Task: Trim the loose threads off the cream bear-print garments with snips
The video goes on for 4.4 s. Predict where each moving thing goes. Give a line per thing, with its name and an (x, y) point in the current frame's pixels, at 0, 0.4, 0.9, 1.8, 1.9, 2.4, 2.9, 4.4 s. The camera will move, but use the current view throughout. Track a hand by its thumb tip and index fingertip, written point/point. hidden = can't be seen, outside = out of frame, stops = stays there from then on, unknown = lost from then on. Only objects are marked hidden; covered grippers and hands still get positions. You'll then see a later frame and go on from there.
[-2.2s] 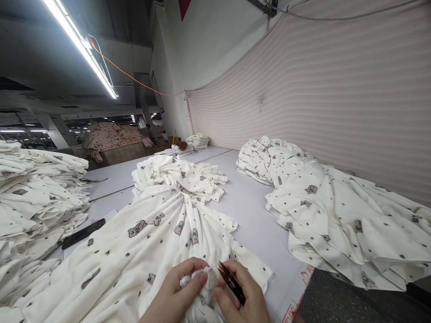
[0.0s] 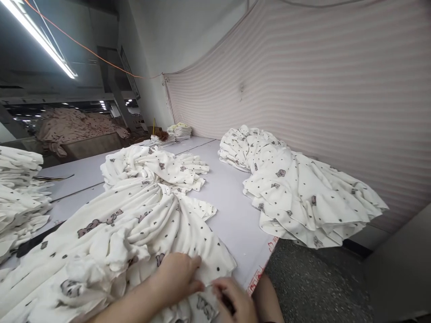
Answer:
black thread snips: (228, 302) (226, 272) (220, 281) (214, 285) (211, 285) (212, 259) (205, 257) (227, 251)
cream bear-print garment: (202, 251) (200, 253) (192, 257) (186, 257) (186, 257) (183, 262) (181, 260) (90, 266)
left hand: (199, 275)/(199, 271) (184, 265)/(182, 270) (180, 280)/(190, 279) (177, 277)/(191, 272) (177, 277)/(191, 272) (190, 259)/(191, 269) (193, 257)/(195, 261) (180, 247)/(188, 230)
right hand: (225, 285)/(219, 274) (227, 282)/(217, 258) (214, 280)/(210, 277) (204, 281)/(198, 277) (202, 283)/(197, 276) (205, 260)/(203, 257) (198, 251)/(196, 258) (222, 249)/(220, 255)

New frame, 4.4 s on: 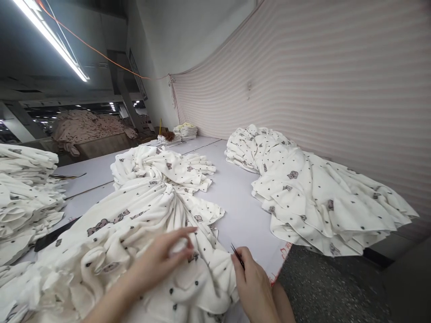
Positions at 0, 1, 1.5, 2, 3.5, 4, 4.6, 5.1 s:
black thread snips: (238, 257) (206, 294) (209, 295) (197, 299) (192, 282) (198, 288) (196, 281) (206, 278)
cream bear-print garment: (205, 274) (144, 285) (164, 272) (154, 288) (157, 287) (157, 286) (160, 284) (165, 285)
left hand: (191, 252)/(198, 234) (140, 224)/(136, 239) (170, 299)/(179, 288) (162, 279)/(165, 285) (179, 275)/(182, 281) (177, 269)/(177, 280) (179, 273)/(183, 264) (180, 263)/(182, 269)
right hand: (233, 255)/(231, 262) (182, 292)/(189, 293) (197, 289)/(190, 286) (188, 303)/(187, 284) (188, 286)/(190, 266) (186, 277)/(187, 277) (195, 277)/(183, 265) (191, 273)/(191, 267)

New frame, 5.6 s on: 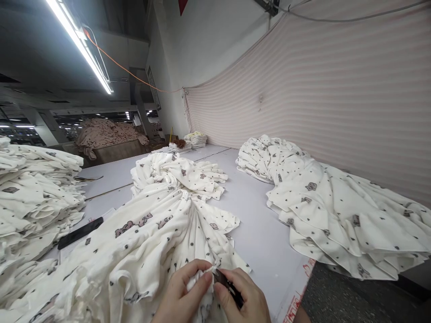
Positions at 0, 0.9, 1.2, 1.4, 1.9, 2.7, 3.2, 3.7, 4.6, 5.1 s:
black thread snips: (230, 288) (247, 294) (250, 294) (243, 307) (242, 307) (241, 308) (225, 279) (222, 284) (222, 289) (221, 293)
cream bear-print garment: (206, 287) (164, 276) (139, 268) (139, 268) hidden hidden hidden hidden hidden hidden
cream bear-print garment: hidden (223, 289) (225, 283) (224, 290) (201, 290) (202, 295) (199, 296) (194, 301) (199, 301) (196, 302)
left hand: (211, 270)/(213, 271) (151, 231)/(148, 234) (201, 282)/(208, 260) (215, 288)/(222, 291) (176, 248)/(170, 257) (192, 299)/(193, 291) (199, 278)/(198, 284) (205, 276)/(205, 285) stops
right hand: (218, 282)/(214, 274) (242, 296)/(242, 281) (239, 284)/(234, 289) (232, 298)/(225, 294) unknown

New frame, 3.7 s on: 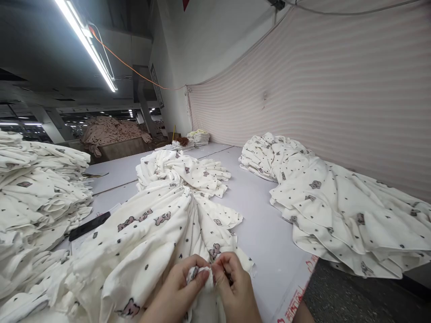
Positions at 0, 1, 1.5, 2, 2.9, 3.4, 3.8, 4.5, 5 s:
black thread snips: (228, 275) (227, 281) (227, 284) (257, 274) (225, 263) (222, 271) (225, 275) (213, 266) (214, 265)
cream bear-print garment: (204, 287) (209, 288) (205, 288) (135, 269) (104, 252) (104, 252) (104, 252) hidden hidden
cream bear-print garment: hidden hidden hidden (203, 272) (194, 257) (192, 266) (192, 266) (191, 271) (190, 267)
left hand: (211, 267)/(211, 276) (210, 267)/(210, 274) (211, 268)/(212, 274) (127, 226)/(125, 231) (190, 239)/(191, 241) (194, 267)/(200, 264) (181, 274)/(187, 282) (199, 264)/(200, 266) (199, 257)/(199, 260)
right hand: (215, 267)/(216, 272) (213, 276)/(206, 275) (214, 279)/(206, 279) (244, 268)/(244, 267) (216, 258)/(221, 241) (211, 261)/(206, 266) (215, 267)/(213, 271) (204, 258)/(203, 265) (206, 263)/(201, 261)

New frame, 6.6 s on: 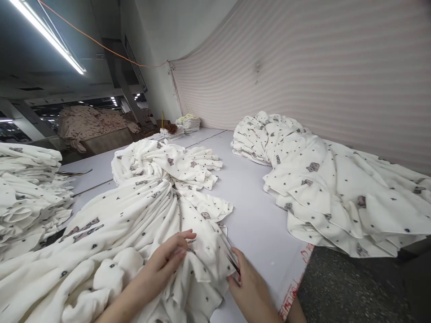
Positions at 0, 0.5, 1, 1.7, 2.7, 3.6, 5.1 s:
black thread snips: (234, 263) (238, 250) (229, 256) (214, 266) (200, 260) (226, 240) (201, 227)
cream bear-print garment: (202, 256) (205, 258) (193, 266) (190, 269) (177, 267) hidden (99, 254)
cream bear-print garment: hidden hidden hidden hidden hidden (198, 248) (182, 240)
left hand: (181, 246)/(185, 254) (192, 285)/(200, 275) (184, 266)/(195, 263) (187, 257)/(187, 273) (182, 253)/(186, 258) unknown
right hand: (238, 277)/(231, 251) (226, 245)/(228, 254) unknown

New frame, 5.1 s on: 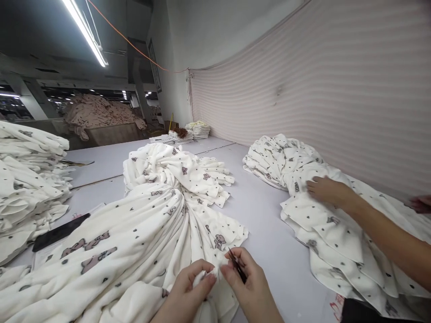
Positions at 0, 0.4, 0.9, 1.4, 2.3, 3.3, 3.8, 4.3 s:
black thread snips: (238, 267) (228, 281) (227, 285) (221, 284) (232, 282) (241, 284) (247, 251) (215, 297)
cream bear-print garment: (210, 278) (203, 286) (204, 290) (203, 289) (208, 292) hidden (128, 282) hidden
cream bear-print garment: hidden hidden hidden hidden hidden (215, 279) (221, 270) (187, 279)
left hand: (216, 273)/(214, 276) (210, 277)/(214, 278) (207, 275)/(211, 277) (198, 273)/(201, 267) (213, 290)/(220, 295) unknown
right hand: (226, 264)/(226, 265) (218, 279)/(214, 273) (218, 281)/(214, 272) (216, 282)/(213, 269) (217, 282)/(218, 289) (241, 283)/(242, 287) (240, 244)/(238, 256) (211, 293)/(209, 282)

